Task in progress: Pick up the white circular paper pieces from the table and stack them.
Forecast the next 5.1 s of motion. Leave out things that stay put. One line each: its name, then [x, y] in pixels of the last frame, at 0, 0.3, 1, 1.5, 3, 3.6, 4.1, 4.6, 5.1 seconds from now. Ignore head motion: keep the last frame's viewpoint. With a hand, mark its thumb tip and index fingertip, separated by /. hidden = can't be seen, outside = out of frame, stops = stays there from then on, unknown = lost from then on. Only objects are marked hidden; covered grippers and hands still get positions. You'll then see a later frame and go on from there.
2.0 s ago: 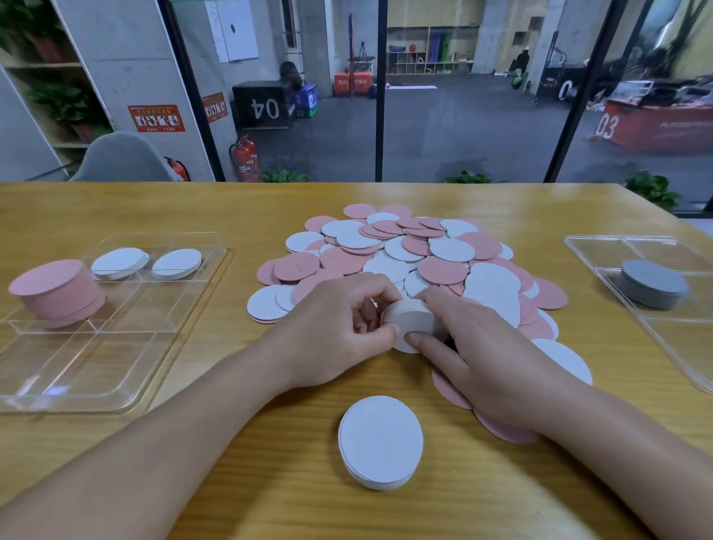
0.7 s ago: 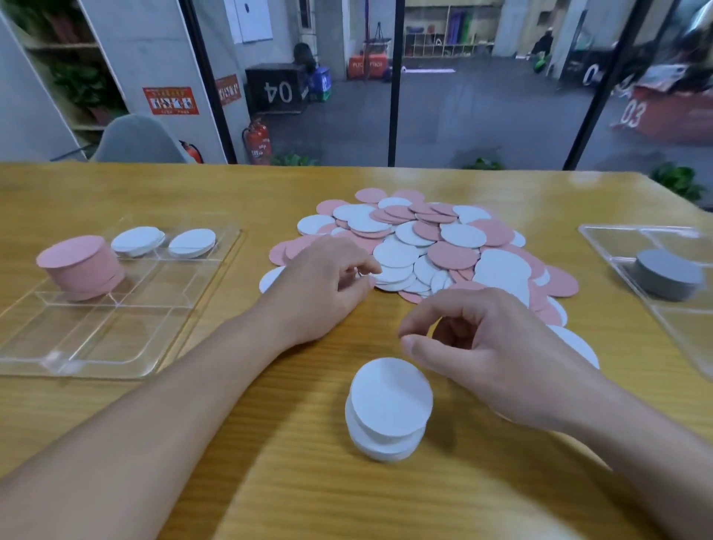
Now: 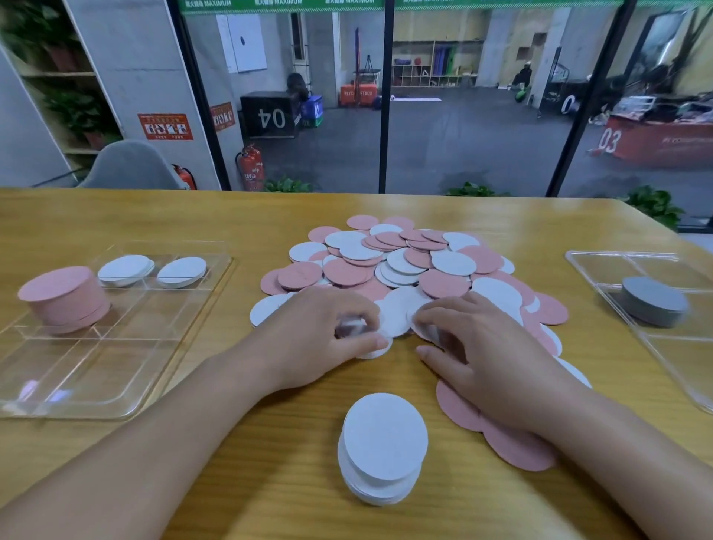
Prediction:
bunch of white paper circles: [428, 323] [425, 323] [423, 325] [407, 328] [422, 339] [426, 339] [422, 337] stops
left hand: [384, 338]/[373, 331] [401, 334]/[389, 297] [364, 313]/[368, 304] [359, 306]/[359, 303] [360, 338]/[359, 306] [348, 301]/[354, 285] [375, 317]/[392, 324] [370, 329]/[356, 307] [361, 305]/[359, 292]
right hand: [420, 350]/[420, 336] [420, 339]/[422, 300] [413, 342]/[431, 306] [424, 311]/[424, 313] [424, 344]/[447, 353] [425, 343]/[440, 348] [426, 341]/[426, 334] [423, 347]/[439, 351] [424, 346]/[442, 353]

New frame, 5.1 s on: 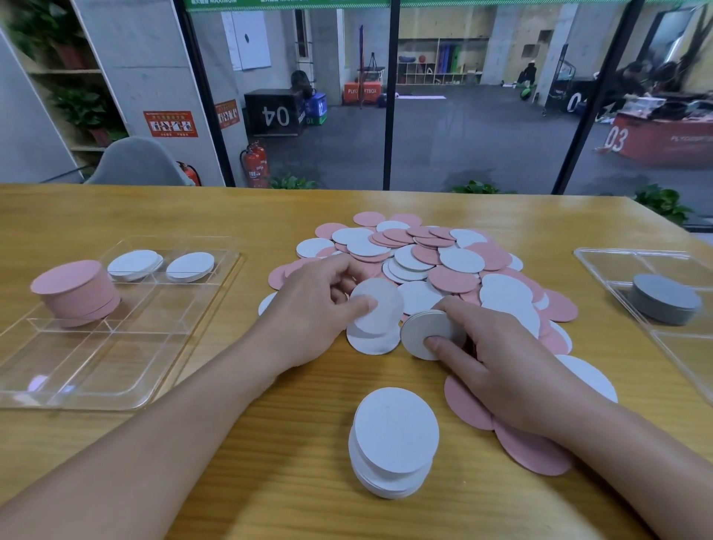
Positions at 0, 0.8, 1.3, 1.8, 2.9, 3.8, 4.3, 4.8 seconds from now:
white paper circle: [374, 340] [376, 332] [375, 322] hidden hidden hidden hidden hidden
white paper circle: hidden hidden hidden hidden hidden [326, 310] [346, 300] hidden
left hand: [370, 300]/[368, 287] [371, 331]/[361, 313] [381, 337]/[373, 299] [385, 316]/[402, 321] [377, 329]/[396, 296] [318, 326]/[320, 295] [332, 283]/[335, 287] [373, 318]/[392, 324]
right hand: [434, 342]/[452, 349] [433, 342]/[440, 343] [432, 343]/[441, 342] [427, 346]/[433, 335] [431, 348]/[450, 350] [430, 348]/[452, 351] [428, 349]/[445, 351] [423, 349]/[438, 347]

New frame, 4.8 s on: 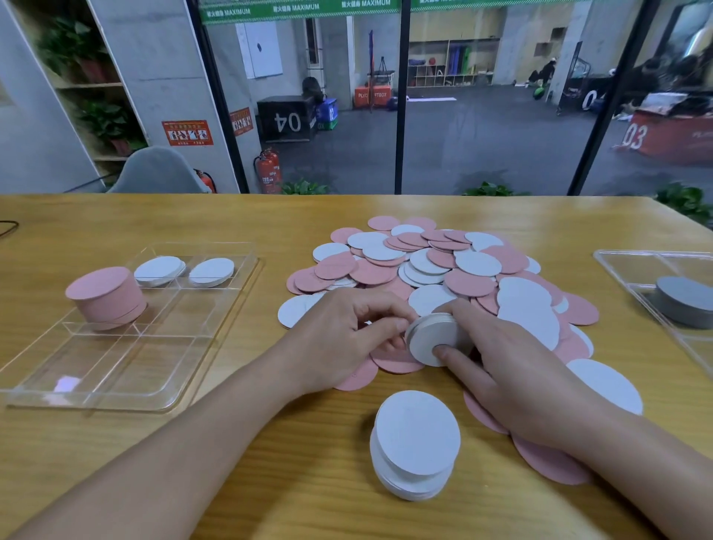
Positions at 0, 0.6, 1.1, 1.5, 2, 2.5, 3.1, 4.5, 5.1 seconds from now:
white paper circle: hidden [356, 312] [357, 308] [373, 304] [400, 327] hidden hidden hidden hidden
white paper circle: hidden hidden hidden hidden hidden hidden hidden [321, 316] [321, 296]
left hand: [391, 322]/[410, 328] [358, 324]/[360, 306] [361, 314]/[352, 285] [359, 296]/[360, 292] [386, 314]/[392, 313] [333, 299]/[327, 281] [361, 324]/[350, 300] [326, 315]/[321, 294] [327, 291]/[320, 279]
right hand: [441, 352]/[456, 350] [443, 352]/[465, 354] [443, 352]/[466, 354] [443, 353]/[466, 354] [444, 350]/[452, 342] [443, 351]/[470, 359] stops

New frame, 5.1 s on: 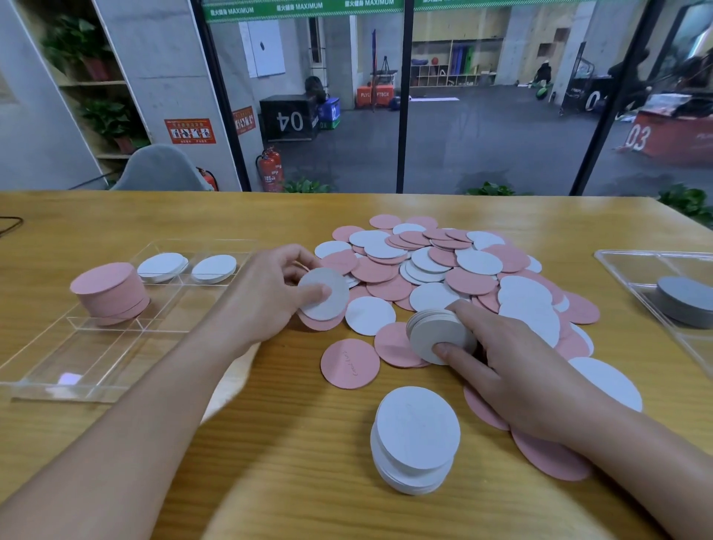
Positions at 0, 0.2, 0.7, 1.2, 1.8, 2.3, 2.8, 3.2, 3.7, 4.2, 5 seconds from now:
bunch of white paper circles: [439, 336] [438, 337] [439, 337] [440, 334] [437, 336] [438, 336] [439, 336] [436, 337] [430, 325] [435, 352] [416, 413]
white paper circle: [323, 293] [328, 284] [376, 302] [403, 328] hidden hidden hidden hidden hidden hidden hidden
white paper circle: [370, 315] [370, 315] [370, 315] [370, 315] [370, 316] [370, 297] [398, 317] hidden hidden hidden hidden
left hand: [328, 288]/[322, 276] [331, 272]/[325, 275] [361, 291]/[362, 297] [392, 319]/[405, 324] [375, 322]/[377, 299] [357, 277]/[351, 287] [383, 305]/[386, 305] [396, 320]/[408, 324] [406, 332]/[410, 325] [381, 316]/[392, 314] [398, 316]/[408, 310]
right hand: [442, 348]/[468, 353] [441, 347]/[469, 353] [441, 349]/[468, 354] [444, 347]/[439, 310] [441, 348]/[463, 353] [441, 348]/[464, 353] [440, 348]/[458, 349] [439, 349]/[456, 349] [454, 326]/[450, 317] [469, 340]/[454, 344] [529, 368]/[550, 325]

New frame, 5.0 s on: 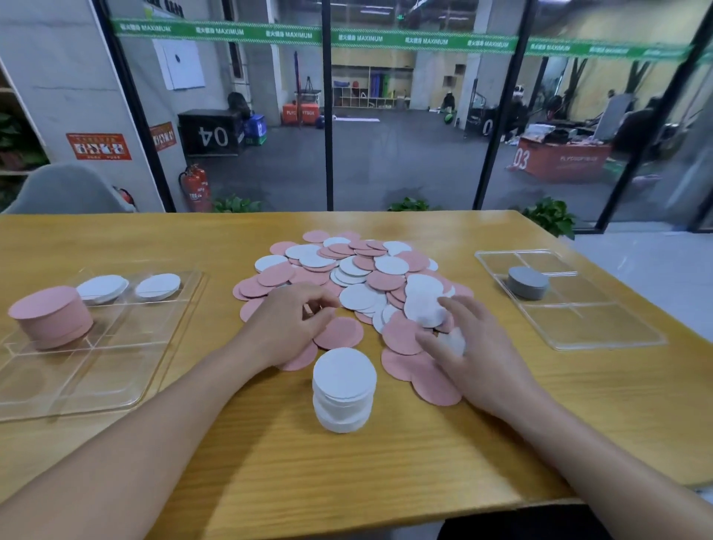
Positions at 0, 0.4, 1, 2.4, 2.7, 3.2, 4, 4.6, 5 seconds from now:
bunch of white paper circles: hidden hidden [385, 303] [420, 305] [421, 308] [418, 303] [412, 310] [412, 307] [406, 307]
left hand: [330, 311]/[337, 306] [349, 294]/[350, 285] [342, 313]/[330, 288] [363, 283]/[373, 279] [392, 312]/[386, 285] [370, 291]/[370, 291] [363, 291]/[367, 292] [358, 289]/[356, 280] [367, 302]/[383, 299]
right hand: [420, 334]/[435, 305] [378, 331]/[391, 297] [378, 307]/[397, 296] [417, 308]/[425, 314] [417, 307]/[425, 315] [415, 304]/[423, 307] [409, 316]/[417, 320] [408, 314]/[415, 314] [405, 315]/[407, 307]

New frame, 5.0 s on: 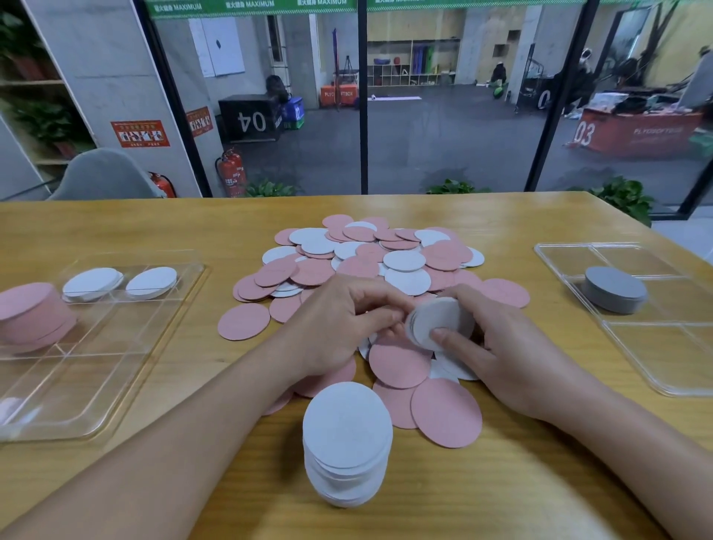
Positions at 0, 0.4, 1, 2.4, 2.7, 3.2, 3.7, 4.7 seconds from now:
white paper circle: hidden hidden hidden [364, 325] [359, 324] [356, 319] [371, 301] hidden
left hand: [388, 313]/[410, 311] [380, 333]/[383, 318] [385, 336]/[379, 308] [369, 335]/[383, 316] [372, 344]/[388, 319] [347, 295]/[351, 302] [353, 304]/[354, 285] [354, 318]/[345, 311]
right hand: [439, 334]/[441, 322] [439, 335]/[444, 334] [438, 335]/[444, 333] [437, 339]/[445, 345] [437, 339]/[445, 345] [437, 340]/[444, 343] [437, 341]/[442, 343] [433, 341]/[437, 343]

